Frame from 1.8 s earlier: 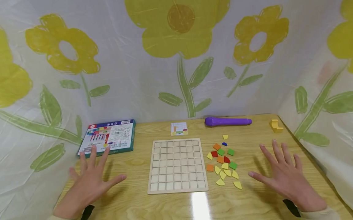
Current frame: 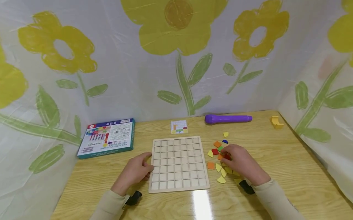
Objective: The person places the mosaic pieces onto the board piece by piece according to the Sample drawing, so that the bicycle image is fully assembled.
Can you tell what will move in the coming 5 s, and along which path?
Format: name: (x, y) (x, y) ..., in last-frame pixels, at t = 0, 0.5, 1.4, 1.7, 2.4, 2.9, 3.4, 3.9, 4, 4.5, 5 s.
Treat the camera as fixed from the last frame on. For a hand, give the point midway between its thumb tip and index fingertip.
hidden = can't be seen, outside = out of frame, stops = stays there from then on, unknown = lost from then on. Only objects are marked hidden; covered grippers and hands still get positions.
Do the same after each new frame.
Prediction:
orange square tile: (220, 157) (219, 157) (216, 154) (194, 151) (163, 154) stops
right hand: (215, 157) (215, 157) (210, 154) (189, 151) (159, 153) (159, 153) (159, 154) (159, 154) (159, 154) (169, 150) (208, 144)

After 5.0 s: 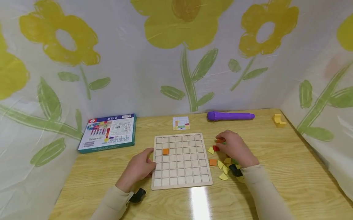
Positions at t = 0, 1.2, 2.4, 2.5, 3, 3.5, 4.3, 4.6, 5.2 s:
orange square tile: (219, 141) (218, 141) (172, 152) (168, 155) (165, 159) stops
right hand: (211, 141) (214, 141) (167, 152) (163, 154) (161, 157) (161, 157) (189, 160) (204, 162) (208, 163)

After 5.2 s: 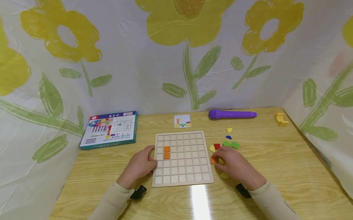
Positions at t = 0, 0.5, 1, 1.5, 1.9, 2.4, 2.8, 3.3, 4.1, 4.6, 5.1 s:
orange square tile: (213, 161) (214, 160) (208, 158) (180, 158) (168, 161) stops
right hand: (209, 162) (210, 161) (202, 157) (175, 158) (164, 160) (163, 161) (163, 162) (163, 162) (173, 156) (202, 148) (206, 148)

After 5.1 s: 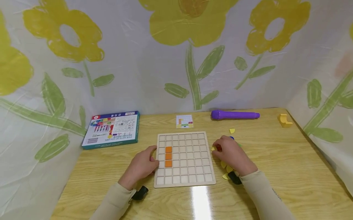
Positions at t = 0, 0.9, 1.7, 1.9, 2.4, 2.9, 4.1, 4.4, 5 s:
yellow quarter-circle tile: (213, 149) (213, 149) (190, 147) (181, 147) (175, 148) stops
right hand: (208, 149) (208, 149) (185, 147) (175, 147) (169, 147) (169, 148) (199, 154) (214, 157) (226, 159)

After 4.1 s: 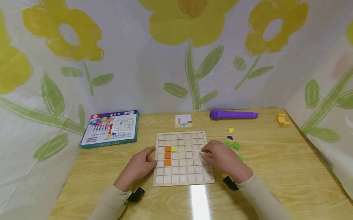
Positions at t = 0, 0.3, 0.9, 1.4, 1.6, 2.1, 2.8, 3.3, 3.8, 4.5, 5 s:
yellow quarter-circle tile: (230, 159) (230, 159) (230, 159) (230, 158) (229, 158) (213, 154) (162, 167) (159, 170) stops
right hand: (198, 154) (213, 157) (224, 159) (225, 158) (225, 158) (209, 154) (160, 166) (156, 168) (157, 170) (157, 169) (161, 167)

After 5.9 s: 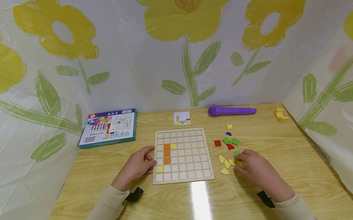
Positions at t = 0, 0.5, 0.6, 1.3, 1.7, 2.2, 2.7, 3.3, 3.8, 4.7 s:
yellow quarter-circle tile: (239, 164) (240, 163) (240, 163) (239, 160) (209, 155) (174, 162) (166, 167) stops
right hand: (229, 164) (232, 163) (231, 163) (230, 161) (202, 155) (168, 161) (161, 166) (161, 166) (161, 167) (177, 163)

